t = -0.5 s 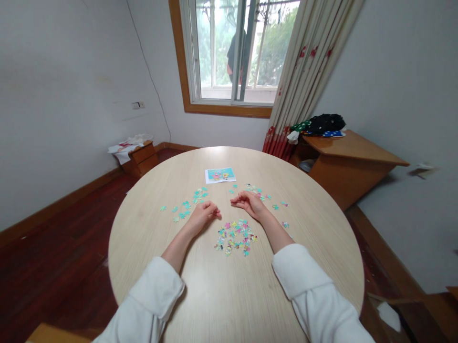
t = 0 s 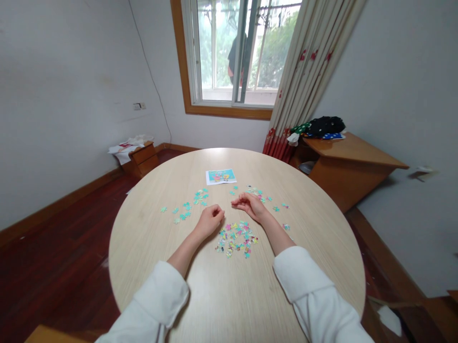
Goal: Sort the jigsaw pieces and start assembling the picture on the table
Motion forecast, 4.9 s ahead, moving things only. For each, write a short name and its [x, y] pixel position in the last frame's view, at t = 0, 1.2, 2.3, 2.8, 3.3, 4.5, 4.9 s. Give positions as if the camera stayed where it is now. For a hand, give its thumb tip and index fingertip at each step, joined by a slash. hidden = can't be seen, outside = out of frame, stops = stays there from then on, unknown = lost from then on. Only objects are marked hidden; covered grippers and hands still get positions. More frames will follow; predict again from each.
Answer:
left hand: [223, 212]/[221, 218] [169, 215]/[153, 216] [189, 236]/[179, 227] [227, 233]/[217, 227] [239, 229]/[238, 217] [217, 212]/[208, 203] [218, 213]/[209, 203]

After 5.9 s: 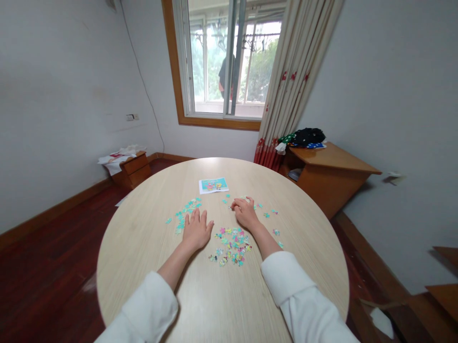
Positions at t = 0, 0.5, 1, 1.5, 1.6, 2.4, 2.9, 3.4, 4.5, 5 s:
right hand: [237, 206]/[231, 210] [238, 215]/[233, 220] [249, 210]/[243, 214] [236, 212]/[231, 219] [234, 213]/[228, 221] [249, 213]/[251, 203] [248, 213]/[245, 211] [240, 219]/[236, 222] [248, 214]/[259, 207] [234, 220]/[247, 209]

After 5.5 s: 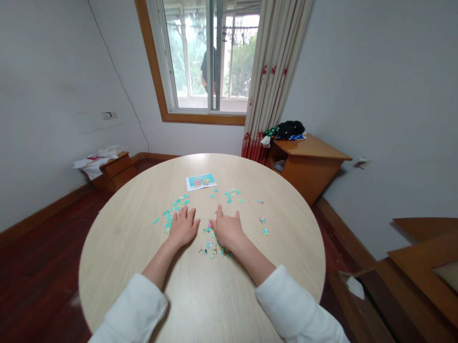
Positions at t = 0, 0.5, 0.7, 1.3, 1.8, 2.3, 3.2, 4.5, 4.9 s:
right hand: [211, 220]/[220, 205] [222, 216]/[221, 215] [221, 217]/[219, 214] [220, 219]/[217, 216] [224, 214]/[221, 214] [251, 208]/[254, 203] [226, 214]/[229, 203] [201, 229]/[205, 210] [215, 223]/[224, 207]

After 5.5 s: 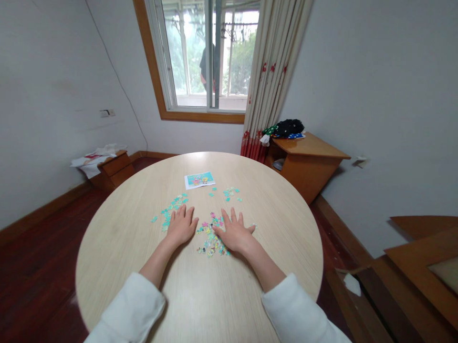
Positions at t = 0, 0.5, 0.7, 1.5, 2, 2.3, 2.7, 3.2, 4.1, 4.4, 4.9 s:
right hand: [214, 225]/[223, 210] [205, 226]/[213, 209] [208, 221]/[216, 207] [234, 202]/[233, 198] [231, 198]/[231, 195] [234, 198]/[231, 200] [235, 203]/[231, 206] [231, 205]/[231, 211] [236, 194]/[241, 188] [230, 193]/[236, 185] [219, 190]/[226, 183]

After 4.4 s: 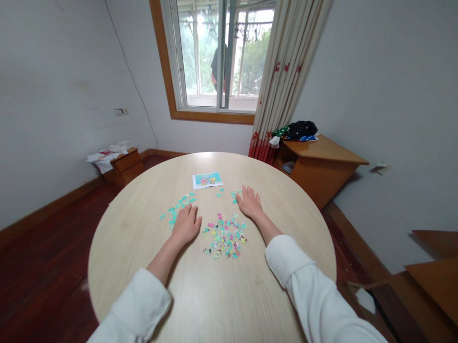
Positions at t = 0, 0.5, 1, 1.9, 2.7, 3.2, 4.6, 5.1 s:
small group of turquoise jigsaw pieces: [237, 195] [236, 194] [228, 193] hidden [193, 200] [195, 200] hidden hidden
left hand: [199, 216]/[196, 209] [199, 216]/[197, 209] [199, 216]/[197, 209] [197, 215]/[197, 208] [153, 204]/[156, 198] [154, 204]/[161, 196] [195, 217]/[188, 209] [211, 197]/[206, 190]
right hand: [237, 194]/[244, 187] [227, 191]/[234, 184] [219, 191]/[225, 184] unknown

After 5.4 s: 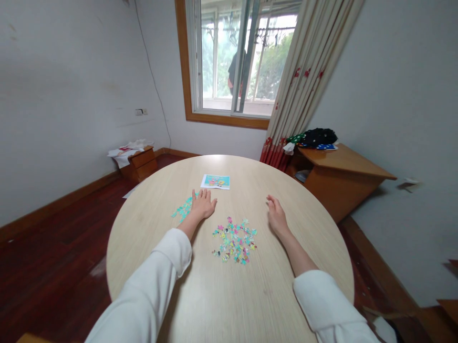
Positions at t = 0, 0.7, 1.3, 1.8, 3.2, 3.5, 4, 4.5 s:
pile of multicoloured jigsaw pieces: [235, 240] [235, 240] [235, 240] [235, 240] [231, 217] [230, 216] [231, 215] [236, 214]
large group of turquoise jigsaw pieces: [188, 207] [175, 206] [171, 209] [171, 212] stops
left hand: [215, 199]/[210, 192] [196, 207]/[191, 197] [197, 228]/[191, 212] [200, 235]/[196, 218] [250, 220]/[244, 208] [250, 219]/[241, 205] [249, 218]/[246, 206] [234, 221]/[226, 208]
right hand: [270, 201]/[266, 196] [271, 201]/[267, 197] [270, 201]/[266, 197] [270, 201]/[266, 197] [268, 202]/[262, 199] [268, 202]/[262, 199] [267, 201]/[261, 199] [252, 208]/[246, 203]

